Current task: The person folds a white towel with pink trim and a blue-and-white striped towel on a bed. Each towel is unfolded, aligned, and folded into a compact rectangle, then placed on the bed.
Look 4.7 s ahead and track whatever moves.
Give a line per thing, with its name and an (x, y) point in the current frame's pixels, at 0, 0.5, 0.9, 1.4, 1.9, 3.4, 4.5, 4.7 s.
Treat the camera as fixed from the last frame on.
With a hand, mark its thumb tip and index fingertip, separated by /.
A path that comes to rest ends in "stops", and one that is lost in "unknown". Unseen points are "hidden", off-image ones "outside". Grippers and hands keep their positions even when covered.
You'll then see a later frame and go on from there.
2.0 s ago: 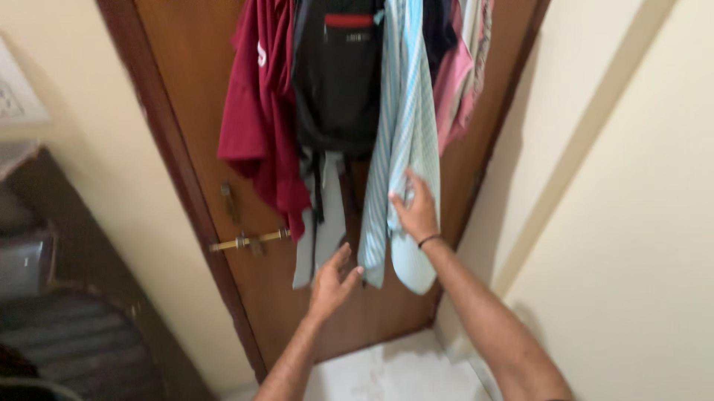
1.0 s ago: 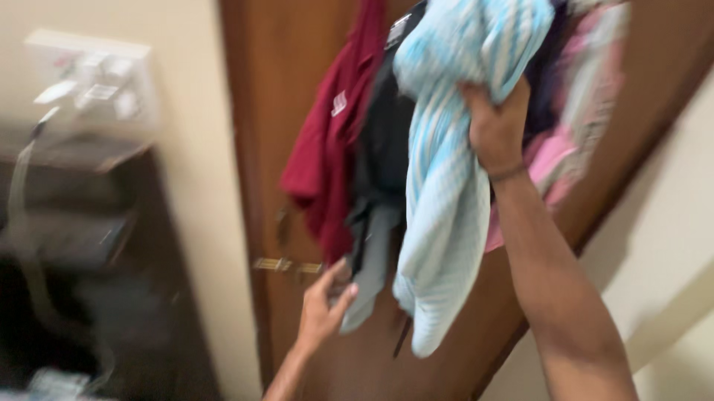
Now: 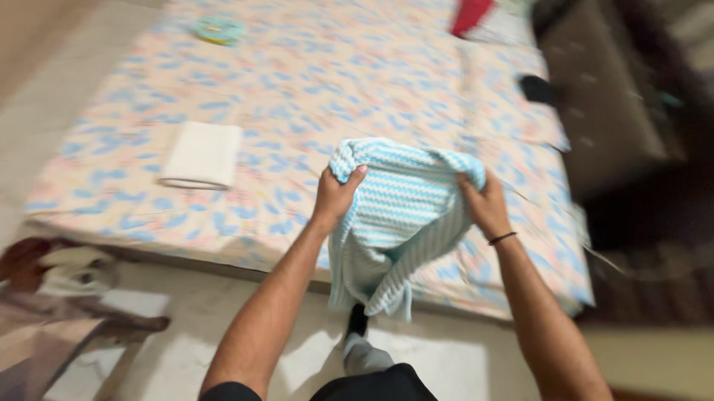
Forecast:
blue-and-white striped towel: (396, 212) (328, 162) (313, 204) (310, 215) (281, 203) (337, 161) (325, 161) (317, 161)
folded white towel: (202, 156) (202, 156) (202, 156) (205, 162) (149, 148) (130, 91) stops
left hand: (363, 170)/(358, 165) (221, 104)/(228, 89) (240, 165)/(238, 157) (200, 188)/(184, 178) (154, 178)/(152, 175) (268, 123)/(264, 115) (267, 167)/(263, 163) (307, 161)/(308, 154)
right hand: (463, 177)/(461, 169) (416, 69)/(410, 56) (315, 140)/(309, 128) (243, 185)/(266, 180) (199, 190)/(211, 193) (421, 76)/(418, 63) (367, 177)/(367, 159) (317, 172)/(315, 158)

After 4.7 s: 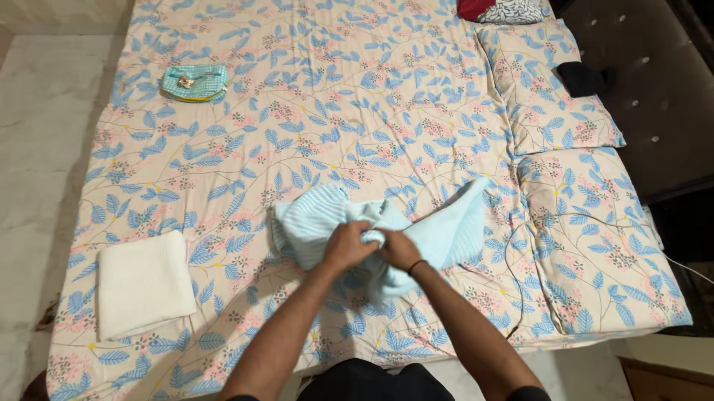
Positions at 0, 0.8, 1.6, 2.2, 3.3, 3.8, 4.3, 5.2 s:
blue-and-white striped towel: (379, 234) (384, 233) (385, 235) (395, 234) (384, 263) (328, 268) (310, 279) (295, 147)
left hand: (373, 245)/(368, 231) (322, 225)/(319, 217) (360, 217)/(355, 204) (383, 255)/(379, 247) (354, 352)/(351, 346) (194, 266)/(185, 262) (177, 294)/(168, 286) (22, 83)/(4, 78)
right hand: (381, 249)/(374, 229) (414, 201)/(422, 185) (430, 249)/(432, 253) (394, 258)/(393, 251) (381, 265)/(372, 248) (404, 271)/(396, 259) (375, 257)/(387, 244) (499, 72)/(489, 68)

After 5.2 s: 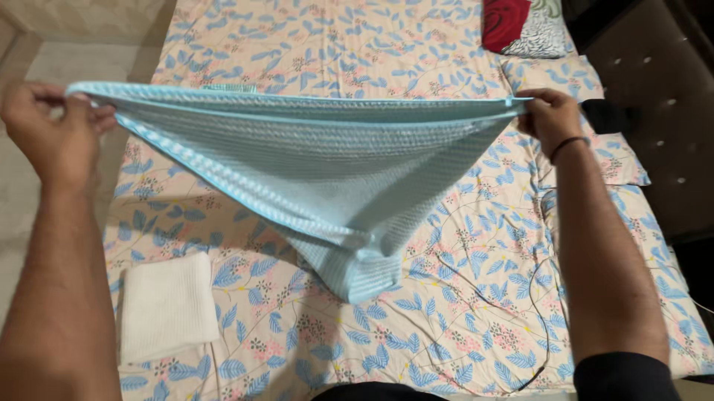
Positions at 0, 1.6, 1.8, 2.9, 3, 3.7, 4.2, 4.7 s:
blue-and-white striped towel: (329, 167) (381, 87) (388, 53) (380, 227) stops
left hand: (81, 98)/(65, 93) outside outside (265, 341)/(265, 335) (264, 345)/(265, 340) (286, 263)/(278, 265) (301, 241)/(301, 241) (336, 246)/(335, 245)
right hand: (530, 102)/(520, 98) (611, 30)/(605, 29) (621, 39)/(623, 29) (512, 319)/(512, 317) (512, 325)/(510, 322) (452, 322)/(453, 309) (405, 294)/(404, 286) (361, 255)/(376, 240)

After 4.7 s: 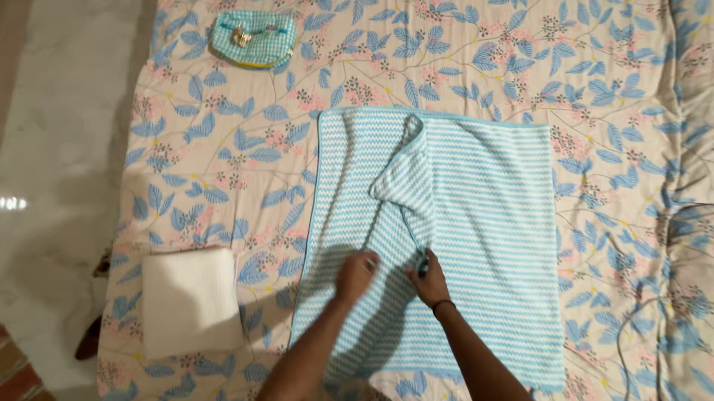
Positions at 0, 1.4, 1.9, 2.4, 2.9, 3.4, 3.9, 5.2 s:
blue-and-white striped towel: (430, 239) (423, 214) (428, 215) (411, 227) (420, 247) (416, 234) (426, 259) (462, 219)
left hand: (377, 263)/(376, 261) (308, 89)/(304, 96) (359, 158)/(347, 133) (349, 237)/(332, 212) (317, 316)/(295, 295) (282, 343)/(265, 337) (290, 370)/(294, 355) (206, 224)/(206, 237)
right hand: (408, 270)/(428, 249) (336, 244)/(339, 227) (380, 214)/(390, 195) (453, 236)/(475, 225) (422, 314)/(434, 288) (436, 372)/(437, 341) (352, 366)/(334, 344) (694, 277)/(693, 283)

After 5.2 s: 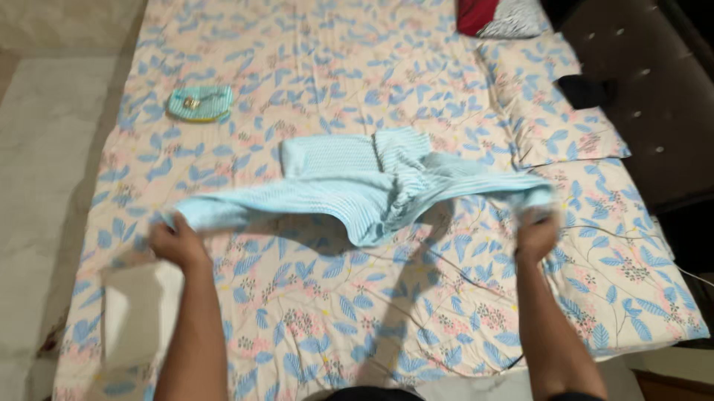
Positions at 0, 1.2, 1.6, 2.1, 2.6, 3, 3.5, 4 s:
blue-and-white striped towel: (368, 187) (364, 208) (377, 228) (347, 209) (345, 170) (349, 176) (319, 45) (427, 125)
left hand: (178, 213)/(177, 226) (371, 309)/(375, 311) (281, 323)/(283, 311) (151, 256)/(149, 252) outside/(6, 177) (111, 75)/(118, 76) (52, 29)/(51, 33) (241, 230)/(250, 235)
right hand: (532, 209)/(535, 215) (386, 259)/(380, 243) (395, 268)/(408, 240) (506, 158)/(519, 160) (660, 69)/(639, 71) (572, 35)/(557, 25) outside outside

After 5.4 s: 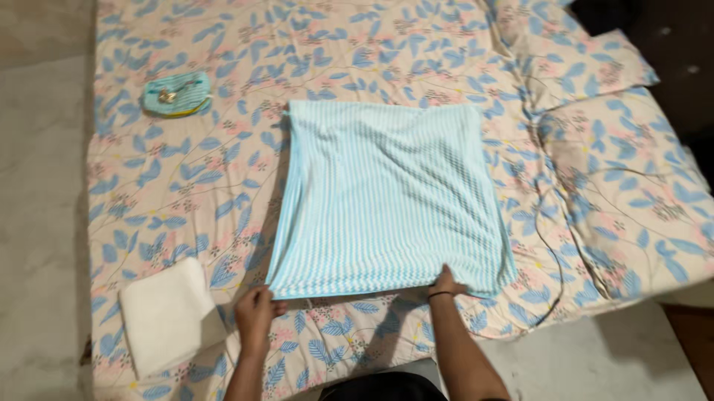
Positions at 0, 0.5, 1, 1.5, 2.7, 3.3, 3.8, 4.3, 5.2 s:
blue-and-white striped towel: (388, 200) (390, 206) (388, 206) (392, 198) (396, 169) (342, 139) (325, 70) outside (368, 212)
left hand: (268, 291)/(272, 286) (245, 285)/(246, 280) (275, 282)/(276, 279) (262, 234)/(262, 234) (176, 219)/(179, 221) outside outside outside (246, 343)/(239, 342)
right hand: (446, 261)/(467, 270) (508, 269)/(525, 270) (496, 284)/(505, 270) (517, 253)/(519, 267) (649, 153)/(641, 166) outside outside outside (532, 259)/(544, 265)

